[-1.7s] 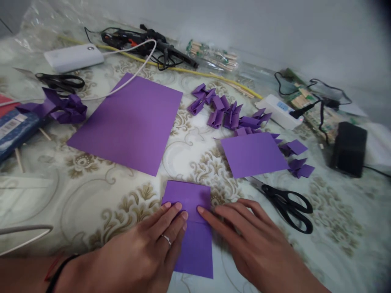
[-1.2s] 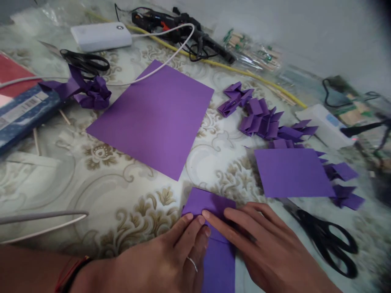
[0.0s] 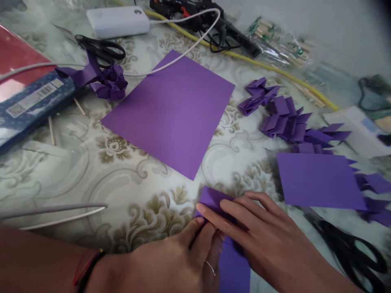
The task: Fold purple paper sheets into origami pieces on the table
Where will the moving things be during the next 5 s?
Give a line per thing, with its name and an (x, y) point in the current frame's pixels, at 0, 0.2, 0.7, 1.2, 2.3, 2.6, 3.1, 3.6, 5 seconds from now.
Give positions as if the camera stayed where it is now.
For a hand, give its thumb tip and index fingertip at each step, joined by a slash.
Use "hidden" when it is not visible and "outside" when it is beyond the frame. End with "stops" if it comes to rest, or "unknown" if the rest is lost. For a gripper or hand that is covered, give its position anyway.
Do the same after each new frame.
creased purple paper sheet: (224, 243) (225, 243) (221, 244) (220, 239) (219, 241) (221, 241) (223, 244) (220, 243) (234, 232)
clear plastic ruler: hidden hidden hidden hidden outside outside (302, 289) (276, 257) outside
left hand: (209, 257)/(214, 243) (207, 266)/(215, 242) (204, 267)/(216, 246) (190, 253)/(230, 245) outside/(241, 259) outside/(243, 260) outside/(245, 261) outside/(245, 261) (214, 223)/(227, 174)
right hand: (241, 219)/(199, 206) (266, 231)/(216, 214) (369, 292)/(334, 262) outside (288, 288)/(255, 241) (289, 279)/(250, 235) (298, 279)/(252, 228) (255, 242)/(226, 209) outside/(288, 248)

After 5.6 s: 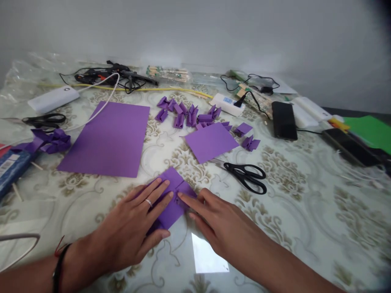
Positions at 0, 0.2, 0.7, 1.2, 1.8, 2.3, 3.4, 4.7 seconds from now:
creased purple paper sheet: (167, 201) (166, 199) (168, 202) (168, 202) (168, 202) (166, 202) (164, 203) (160, 214)
clear plastic ruler: (209, 220) (208, 217) (207, 213) (213, 218) (228, 238) (209, 218) (197, 199) (227, 219)
left hand: (164, 226)/(173, 195) (162, 228)/(175, 200) (166, 241)/(175, 207) (170, 250)/(178, 215) (169, 248)/(176, 216) (169, 245)/(178, 215) (170, 247)/(181, 218) (167, 258)/(172, 219)
right hand: (194, 212)/(177, 195) (194, 211)/(177, 196) (196, 213)/(178, 194) (212, 224)/(182, 196) (226, 237)/(196, 214) (189, 202)/(177, 189) (177, 189)/(167, 178) (212, 210)/(196, 190)

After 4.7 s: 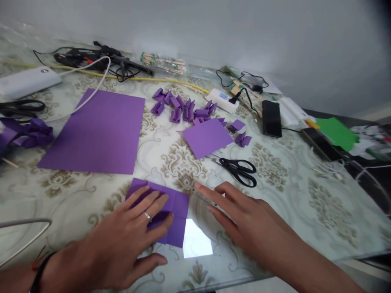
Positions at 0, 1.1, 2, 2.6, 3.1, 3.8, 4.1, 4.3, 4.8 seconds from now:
creased purple paper sheet: (159, 212) (149, 202) (150, 203) (148, 205) (157, 204) (158, 205) (157, 205) (157, 204) (155, 215)
clear plastic ruler: (226, 213) (197, 207) (189, 198) (190, 180) (193, 158) (202, 159) (203, 156) (205, 155) (213, 191)
left hand: (169, 255)/(172, 215) (168, 247)/(166, 206) (166, 253)/(165, 208) (166, 251)/(165, 206) (168, 258)/(168, 209) (168, 262)/(167, 208) (169, 262)/(167, 209) (165, 260)/(167, 209) (165, 266)/(170, 207)
right hand: (212, 205)/(195, 186) (178, 204)/(167, 189) (168, 194)/(159, 179) (161, 178)/(155, 166) (171, 178)/(155, 178) (180, 178)/(163, 178) (187, 173)/(166, 175) (193, 167)/(172, 171) (197, 198)/(176, 188)

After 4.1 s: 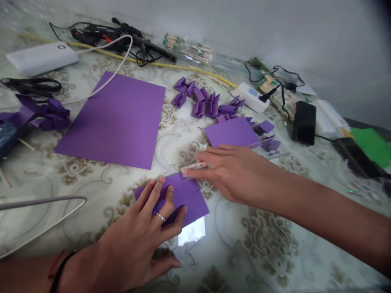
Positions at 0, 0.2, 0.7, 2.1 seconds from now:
creased purple paper sheet: (173, 203) (172, 202) (172, 214) (173, 209)
clear plastic ruler: (231, 157) (232, 155) (246, 199) (261, 210)
left hand: (184, 265)/(184, 209) (179, 261)/(184, 209) (180, 268)/(189, 208) (177, 267)/(196, 220)
right hand: (209, 173)/(184, 173) (216, 168)/(191, 169) (218, 201)/(195, 188) (254, 216)/(213, 200)

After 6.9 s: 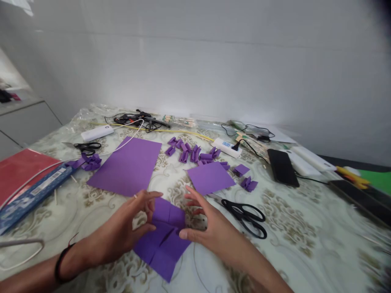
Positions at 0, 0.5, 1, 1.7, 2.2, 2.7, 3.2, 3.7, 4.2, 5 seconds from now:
creased purple paper sheet: (162, 237) (174, 209) (165, 210) (167, 214) (176, 226) (175, 228) (177, 226) (178, 224) (178, 225) (183, 224)
clear plastic ruler: (219, 232) (225, 236) (232, 239) (292, 256) stops
left hand: (151, 220)/(163, 196) (159, 201)/(147, 167) (162, 208)/(160, 204) (159, 210)/(168, 199) (167, 220)/(175, 212) (165, 215)/(169, 213) (163, 218)/(161, 222) (165, 225)/(165, 226) (165, 223)/(169, 219) unknown
right hand: (179, 230)/(185, 186) (190, 213)/(194, 179) (200, 221)/(195, 206) (273, 226)/(274, 210) (191, 232)/(186, 206) (185, 232)/(188, 231) (189, 226)/(190, 228) (195, 217)/(194, 225) (196, 218)/(196, 228) (219, 197)/(219, 212)

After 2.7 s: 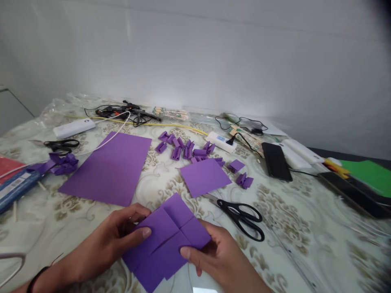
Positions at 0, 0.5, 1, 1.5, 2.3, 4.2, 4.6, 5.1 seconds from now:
creased purple paper sheet: (165, 242) (168, 239) (168, 240) (168, 239) (175, 235) (154, 251) (159, 250) (156, 256)
left hand: (153, 228)/(159, 223) (150, 233)/(148, 235) (152, 243)/(153, 242) (152, 239)/(157, 232) unknown
right hand: (177, 248)/(180, 243) (181, 239)/(183, 239) (188, 232)/(187, 237) (190, 230)/(189, 239) (215, 202)/(215, 216) (192, 220)/(191, 227) (187, 223)/(194, 237) (190, 216)/(200, 228)

